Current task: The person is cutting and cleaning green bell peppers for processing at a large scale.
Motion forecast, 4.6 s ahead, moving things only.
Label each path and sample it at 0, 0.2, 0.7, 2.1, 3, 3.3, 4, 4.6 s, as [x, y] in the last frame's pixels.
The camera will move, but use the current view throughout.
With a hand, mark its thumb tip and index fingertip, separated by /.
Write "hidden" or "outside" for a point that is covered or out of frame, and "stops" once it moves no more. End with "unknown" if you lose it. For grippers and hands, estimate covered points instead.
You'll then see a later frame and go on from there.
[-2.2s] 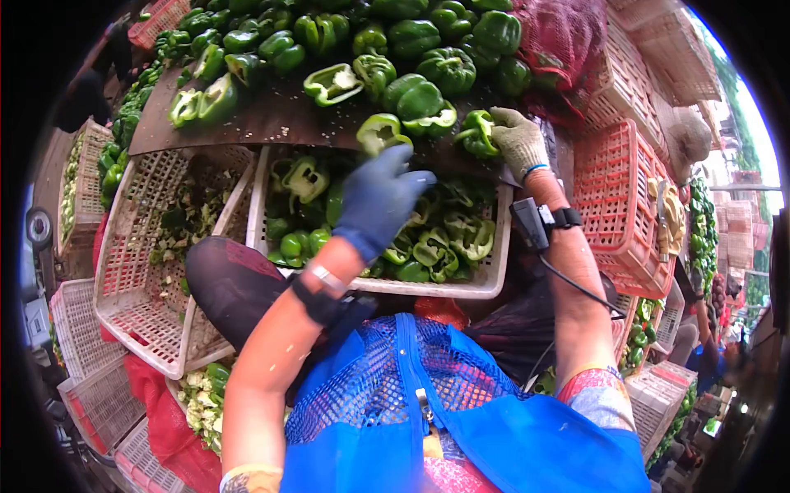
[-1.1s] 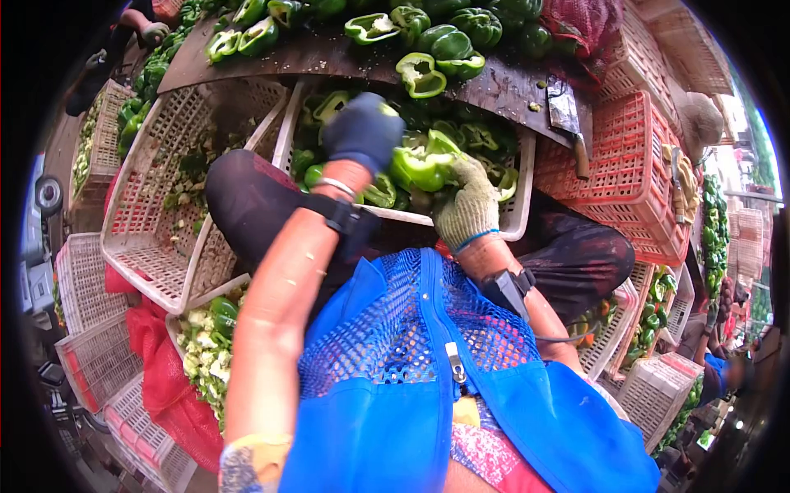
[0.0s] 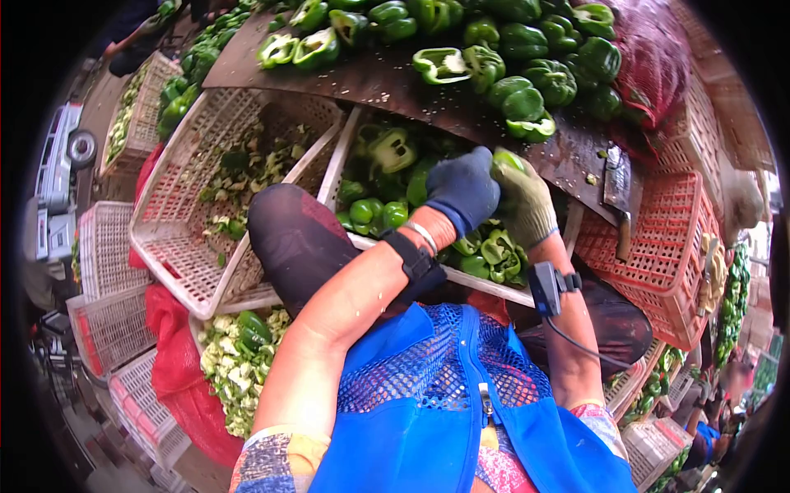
green pepper half: [506, 164] [540, 202] [448, 182] [451, 228] hidden hidden hidden hidden
large green pepper half: [515, 97] [515, 97] [515, 97] [515, 97] [547, 90] [515, 142] [465, 216] hidden
left hand: [483, 178]/[483, 169] [422, 159]/[428, 154] [443, 170]/[448, 154] [412, 134]/[394, 126] [442, 114]/[435, 96] [522, 170]/[489, 127] [456, 186]/[448, 160] [456, 178]/[461, 155]
right hand: [504, 165]/[496, 153] [541, 210]/[539, 181] [515, 213]/[517, 183] [464, 242]/[462, 205] [571, 86]/[556, 61] [556, 156]/[528, 112] [466, 236]/[470, 187] [456, 194]/[451, 179]

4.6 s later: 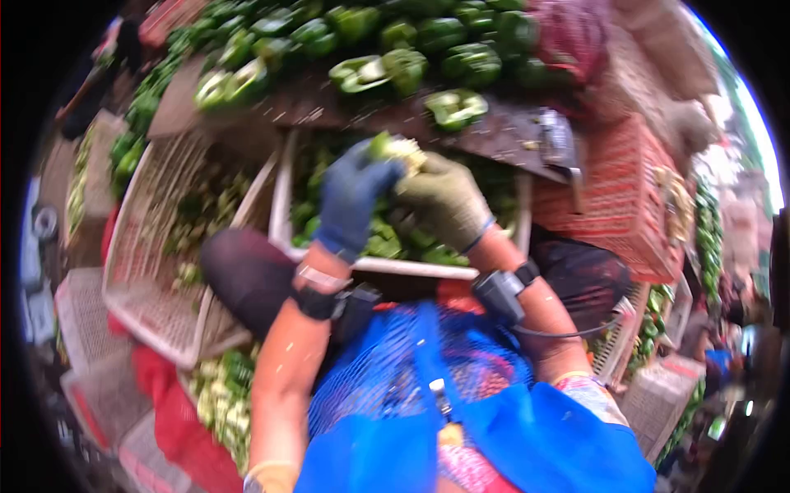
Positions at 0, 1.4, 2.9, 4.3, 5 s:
green pepper half: [359, 75] [359, 75] [417, 207] hidden hidden
green pepper half: [404, 70] [404, 70] [404, 70] [435, 125] [353, 195]
left hand: [392, 170]/[394, 148] [452, 111]/[439, 102] [403, 204]/[400, 184] [423, 138]/[415, 88] [266, 110]/[252, 96]
right hand: [396, 183]/[389, 172] [460, 116]/[464, 110] [408, 229]/[391, 183] [426, 137]/[419, 115] [365, 196]/[353, 158]

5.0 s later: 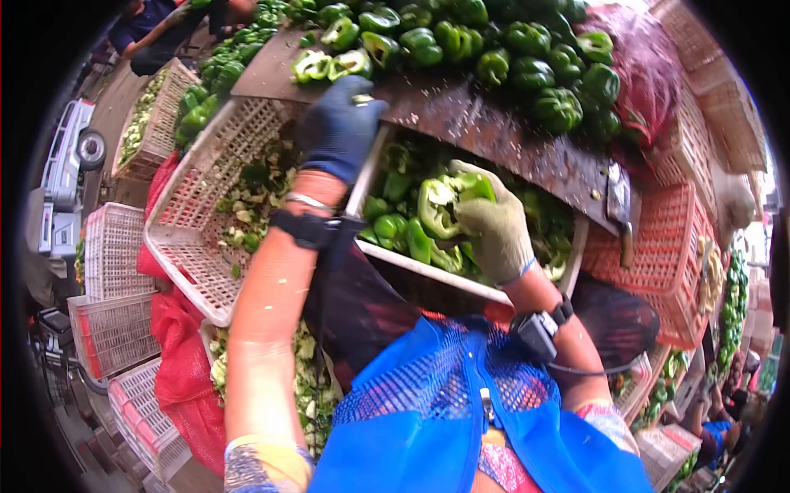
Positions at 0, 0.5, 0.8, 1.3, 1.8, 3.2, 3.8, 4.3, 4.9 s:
green pepper half: [351, 65] [360, 64] [463, 148] [498, 231] [465, 235] [303, 173] [451, 181] hidden hidden
green pepper half: [311, 65] [311, 65] [311, 65] [311, 65] [311, 65] [311, 65] [311, 65] [441, 130] [425, 185]
left hand: [379, 102]/[368, 84] [355, 79]/[350, 76] [459, 193]/[451, 174] [484, 222]/[486, 191] [463, 207]/[451, 193] [289, 140]/[290, 109] [271, 67]/[250, 50] [415, 109]/[426, 86] [394, 143]/[387, 141]
right hand: [461, 207]/[453, 170] [470, 190]/[478, 161] [483, 147]/[472, 120] [514, 208]/[486, 177] [478, 207]/[456, 176] [296, 166]/[282, 145] [478, 192]/[463, 152] [436, 133]/[433, 108] [409, 194]/[382, 171]

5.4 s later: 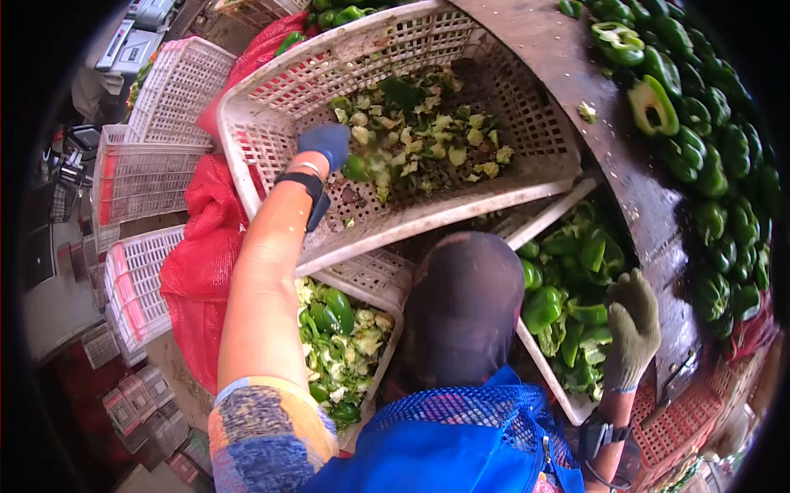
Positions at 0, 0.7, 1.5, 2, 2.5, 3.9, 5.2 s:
green pepper piece: [401, 92] [400, 93] [665, 336] [699, 340] hidden hidden hidden
green pepper half: [652, 106] [652, 106] [652, 106] [652, 106] [658, 119] [599, 371] hidden
left hand: [338, 143]/[340, 139] [391, 101]/[392, 94] [646, 360]/[670, 322] [532, 247]/[573, 183] [681, 114]/[701, 115] [599, 398]/[636, 380] [679, 178]/[689, 128]
right hand: [616, 308]/[634, 275] [578, 284]/[588, 245] [656, 344]/[653, 312] [704, 345]/[716, 326] [614, 347]/[634, 326] [594, 420]/[642, 360] [586, 320]/[603, 301]

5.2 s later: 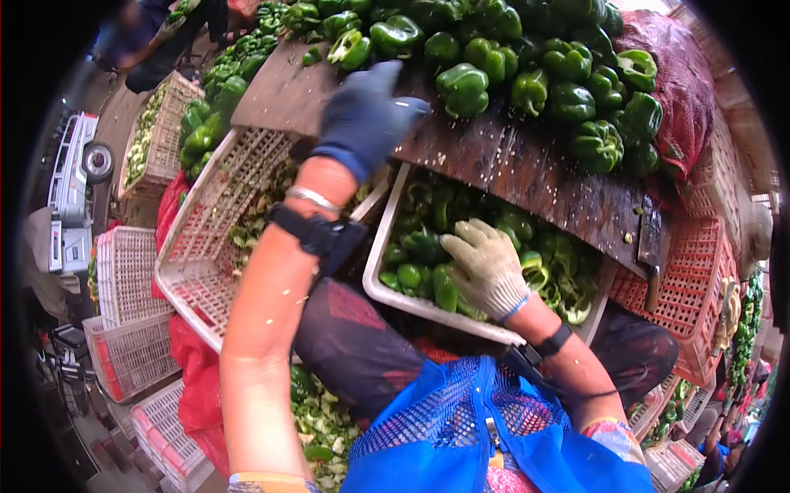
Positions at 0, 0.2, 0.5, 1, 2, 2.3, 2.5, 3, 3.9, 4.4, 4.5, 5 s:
green bell pepper: [463, 90] [476, 83] [498, 138] [525, 283] [519, 263] [497, 278] [498, 289] [528, 272] [530, 272] hidden hidden hidden
left hand: [418, 103]/[393, 63] [495, 101]/[461, 59] [509, 138]/[491, 97] [519, 320]/[541, 252] [521, 291]/[549, 245] [494, 265]/[504, 233] [478, 269]/[487, 254] [515, 285]/[534, 238] [329, 230]/[320, 177] [438, 209]/[433, 213] [444, 201]/[438, 203] [445, 195]/[436, 194]
right hand: [456, 269]/[452, 244] [483, 255]/[483, 224] [552, 175]/[519, 153] [526, 301]/[520, 251] [512, 292]/[499, 276] [496, 304]/[490, 297] [486, 330]/[492, 296] [554, 251]/[515, 255] [542, 306]/[552, 271] [465, 241]/[471, 223] [463, 229]/[471, 211] [562, 264]/[577, 253]

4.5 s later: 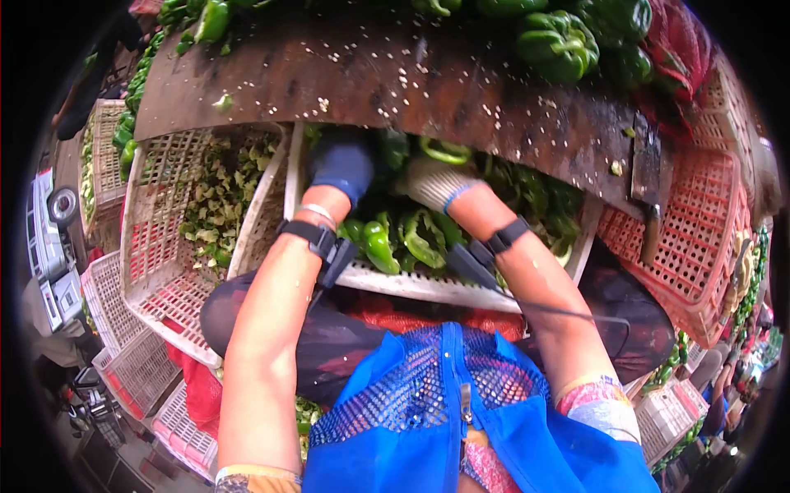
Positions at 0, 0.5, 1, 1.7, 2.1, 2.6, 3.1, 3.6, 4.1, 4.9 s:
ribbed green bell pepper: [557, 46] [557, 46] [557, 46] [557, 46] [557, 46] [554, 43] [572, 93] [530, 201] [514, 319] [472, 255]
ribbed green pepper half: hidden hidden hidden hidden hidden hidden [486, 74] [444, 55] stops
left hand: [363, 145]/[360, 148] [362, 139]/[354, 140] [379, 135]/[366, 128] [396, 305]/[397, 294] [422, 311]/[423, 296] [562, 60]/outside [464, 85]/[475, 24] [537, 305]/[528, 262] [439, 453]/[456, 424] [469, 365]/[465, 363]
right hand: [390, 175]/[402, 150] [525, 205]/[547, 188] [529, 193]/[538, 175] [565, 243]/[568, 237] [578, 261]/[586, 251] [576, 36]/[570, 55] [631, 88]/[579, 53] [551, 292]/[532, 184] [562, 431]/[443, 324] [453, 328]/[417, 214]

